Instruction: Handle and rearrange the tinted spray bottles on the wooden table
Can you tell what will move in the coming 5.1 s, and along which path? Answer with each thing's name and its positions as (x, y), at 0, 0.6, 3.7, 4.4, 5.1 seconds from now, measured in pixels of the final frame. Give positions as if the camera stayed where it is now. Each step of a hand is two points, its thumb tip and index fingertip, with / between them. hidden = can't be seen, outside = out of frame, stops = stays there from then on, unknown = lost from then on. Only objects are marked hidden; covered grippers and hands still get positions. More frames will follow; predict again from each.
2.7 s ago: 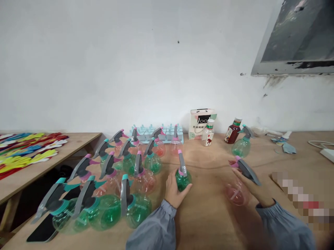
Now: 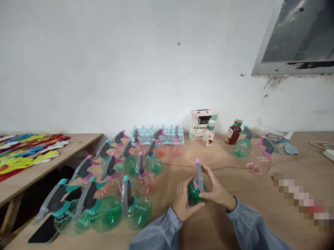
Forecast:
green spray bottle with pink trigger: (197, 190) (216, 208) (279, 183) stops
pink spray bottle: (177, 147) (177, 147) (190, 183) (198, 194) (214, 211)
left hand: (203, 204)/(193, 178) (182, 169)/(179, 163) (197, 186)/(186, 174) (209, 203)/(196, 182) (146, 212)/(120, 220)
right hand: (196, 192)/(197, 165) (220, 176)/(206, 171) (238, 182)/(244, 168) (196, 185)/(195, 171) (215, 176)/(207, 180)

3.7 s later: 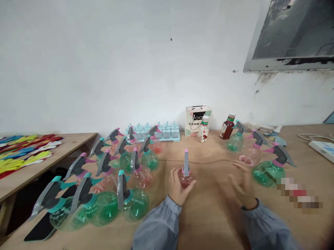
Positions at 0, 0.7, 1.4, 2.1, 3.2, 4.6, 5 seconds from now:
pink spray bottle: (185, 176) (192, 185) (206, 199) (205, 200) hidden (220, 142) (220, 142)
green spray bottle with teal trigger: (134, 203) (134, 203) (134, 203) (134, 203) (134, 203) (188, 183) (199, 181)
left hand: (192, 179)/(181, 168) (203, 194)/(191, 175) (143, 206)/(117, 212) (143, 203)/(115, 205) (144, 203)/(119, 202) (195, 194)/(185, 175) (137, 170)/(132, 166)
right hand: (230, 173)/(236, 161) (191, 178)/(190, 165) (208, 168)/(201, 173) (209, 168)/(206, 173) unknown

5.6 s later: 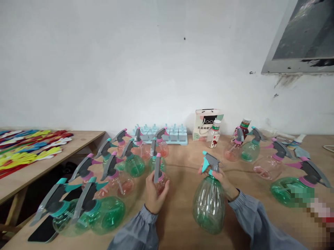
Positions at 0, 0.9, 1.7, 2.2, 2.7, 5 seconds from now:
green spray bottle with teal trigger: (209, 201) (205, 192) (243, 177) (246, 171) (249, 164) (249, 164)
pink spray bottle: (159, 179) (164, 182) (162, 181) (163, 181) (172, 185) hidden
green spray bottle with teal trigger: (154, 161) (154, 161) (154, 161) (154, 161) (154, 161) (167, 173)
left hand: (166, 181)/(157, 171) (169, 184)/(161, 172) (169, 184)/(162, 173) (169, 183)/(162, 172) (175, 189)/(169, 172) (173, 176)/(163, 163)
right hand: (211, 171)/(200, 168) (207, 169)/(204, 166) (242, 171)/(244, 165) unknown

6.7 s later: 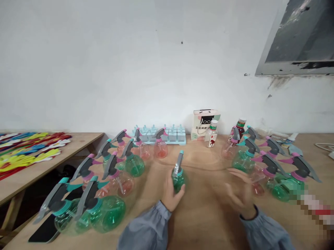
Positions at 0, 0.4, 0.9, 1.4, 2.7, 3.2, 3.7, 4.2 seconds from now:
green spray bottle with teal trigger: (178, 178) (196, 192) (208, 202) (215, 198) (205, 193) (201, 187) (209, 163) (215, 155)
pink spray bottle: (161, 148) (161, 148) (161, 143) (168, 171) stops
left hand: (182, 185)/(174, 168) (195, 197)/(185, 177) (166, 144)/(158, 138) (172, 175)/(166, 166) (169, 173)/(162, 166) stops
right hand: (217, 184)/(223, 170) (193, 184)/(197, 165) (210, 173)/(198, 172) (210, 163)/(200, 167) (206, 161)/(194, 161) (203, 162)/(198, 163) (212, 153)/(211, 151) (209, 157)/(221, 148)

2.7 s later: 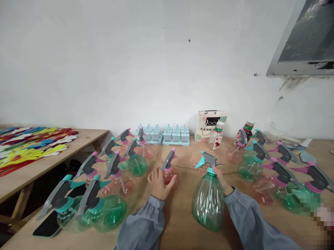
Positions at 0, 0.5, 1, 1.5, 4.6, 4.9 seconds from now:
green spray bottle with teal trigger: (209, 199) (205, 193) (214, 167) (219, 158) (220, 152) (220, 152)
pink spray bottle: (170, 176) (170, 175) (170, 175) (170, 175) (208, 194) (210, 196)
green spray bottle with teal trigger: (108, 211) (108, 211) (108, 211) (108, 211) (172, 175) (173, 175)
right hand: (211, 165)/(197, 163) (208, 166)/(202, 166) (217, 156)/(215, 154) (213, 160)/(226, 151) (217, 157)/(200, 153) (215, 157)/(200, 154)

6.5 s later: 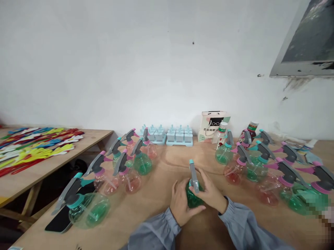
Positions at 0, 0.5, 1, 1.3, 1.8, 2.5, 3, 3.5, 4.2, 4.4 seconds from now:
green spray bottle with teal trigger: (195, 192) (198, 198) (209, 204) (210, 205) (209, 204) (203, 196) (254, 198) (253, 191) stops
pink spray bottle: (130, 179) (130, 179) (143, 178) (155, 181) (156, 181) (156, 182) (158, 182) (171, 185) (194, 191) (199, 196)
left hand: (204, 207)/(191, 180) (141, 169)/(121, 167) (148, 169)/(145, 171) (159, 172)/(157, 172) (159, 173)/(158, 172) (160, 173)/(159, 172) (163, 174)/(161, 172) (169, 184)/(168, 173) (151, 165)/(134, 159) (150, 162)/(136, 156)
right hand: (189, 187)/(191, 165) (199, 174)/(192, 167) (212, 167)/(201, 172) (216, 166)/(203, 166) (216, 165)/(205, 172) (212, 173)/(205, 172) (259, 188)/(258, 182) (239, 206)/(237, 193) (194, 166)/(188, 162) (196, 162)/(186, 161)

